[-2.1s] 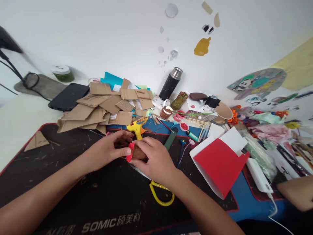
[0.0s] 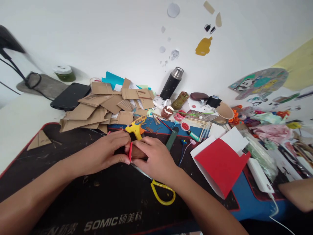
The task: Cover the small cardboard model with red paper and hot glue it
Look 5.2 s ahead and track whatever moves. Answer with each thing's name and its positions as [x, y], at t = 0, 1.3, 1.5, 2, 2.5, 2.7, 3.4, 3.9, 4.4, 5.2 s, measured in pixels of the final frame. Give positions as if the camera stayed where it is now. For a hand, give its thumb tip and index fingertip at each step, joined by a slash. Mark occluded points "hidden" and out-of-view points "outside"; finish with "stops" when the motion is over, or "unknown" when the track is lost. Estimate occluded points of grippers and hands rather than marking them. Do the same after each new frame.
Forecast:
brown cardboard boat model with red paper: [136, 152] [136, 154] [135, 153] [134, 152] [137, 150] [140, 148] [143, 155] [146, 156] [146, 153] [147, 144]
left hand: [133, 159]/[127, 156] [128, 163]/[124, 157] [123, 151]/[125, 149] [100, 123]/[97, 121] [85, 109]/[75, 114] [79, 101]/[69, 112] [120, 134]/[126, 128] [136, 150]/[143, 144] [133, 150]/[144, 144] [137, 146]/[147, 136]
right hand: [131, 159]/[131, 147] [127, 163]/[130, 145] [127, 162]/[130, 143] [127, 162]/[131, 142] [129, 160]/[134, 140] [133, 157]/[137, 140] [136, 155]/[137, 143] [136, 151]/[136, 142] [134, 148]/[135, 140] [138, 139]/[138, 131]

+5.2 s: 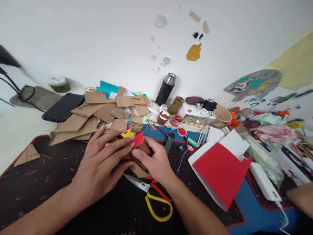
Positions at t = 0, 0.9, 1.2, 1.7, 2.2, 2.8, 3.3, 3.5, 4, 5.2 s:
brown cardboard boat model with red paper: [139, 154] [144, 145] [143, 147] [140, 149] [138, 150] stops
left hand: [128, 157]/[138, 146] [123, 155]/[137, 151] [120, 154]/[136, 153] [120, 152]/[133, 150] [128, 154]/[134, 142] [129, 153]/[136, 142] [129, 153]/[135, 142] [130, 154]/[136, 141] [131, 158]/[132, 132] [131, 153]/[133, 136]
right hand: [129, 150]/[130, 140] [134, 153]/[138, 139] [135, 152]/[138, 139] [131, 155]/[134, 139] [132, 155]/[133, 140] [130, 157]/[132, 141] stops

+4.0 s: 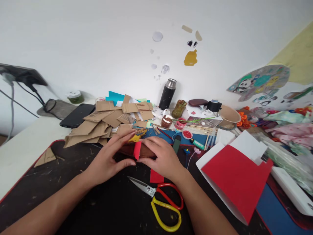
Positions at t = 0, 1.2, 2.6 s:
left hand: [135, 159]/[135, 133] [135, 153]/[137, 138] [133, 155]/[133, 141]
right hand: [135, 159]/[136, 143] [134, 159]/[135, 141] [133, 161]/[138, 136]

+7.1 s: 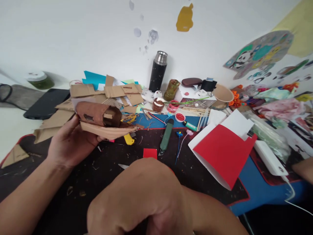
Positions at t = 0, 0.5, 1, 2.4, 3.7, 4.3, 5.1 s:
brown cardboard boat model with red paper: hidden [107, 122] [117, 134] [121, 133] [119, 135] stops

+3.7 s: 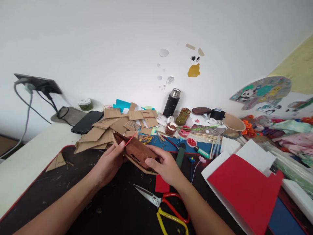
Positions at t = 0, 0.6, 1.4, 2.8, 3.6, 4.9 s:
brown cardboard boat model with red paper: [138, 153] [138, 155] [139, 154] [138, 159] [117, 148] [117, 149]
yellow hot glue gun: [145, 139] [145, 139] [145, 139] [145, 139] [145, 139] [163, 134]
left hand: [126, 140]/[133, 138] [126, 141]/[135, 140] [128, 143]/[136, 137] [129, 143]/[136, 145] [108, 132]/[117, 128] [110, 131]/[117, 128]
right hand: [142, 160]/[140, 147] [141, 162]/[138, 149] [146, 155]/[140, 148] [137, 163]/[134, 153] [143, 157]/[146, 151] [163, 135]/[166, 134]

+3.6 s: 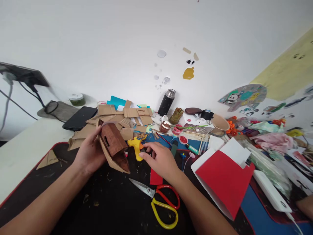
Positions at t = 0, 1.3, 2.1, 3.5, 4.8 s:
brown cardboard boat model with red paper: [113, 145] [114, 146] [113, 146] [122, 163] [122, 163]
yellow hot glue gun: [135, 145] [159, 132] [145, 136] [148, 144] [148, 144]
left hand: [105, 129]/[113, 125] [106, 128]/[113, 125] [105, 129]/[112, 126] [123, 137]/[121, 133] [122, 135]/[115, 139]
right hand: [139, 153]/[141, 148] [159, 133]/[161, 132] [148, 139]/[147, 140] [148, 144]/[147, 151] [149, 144]/[146, 150]

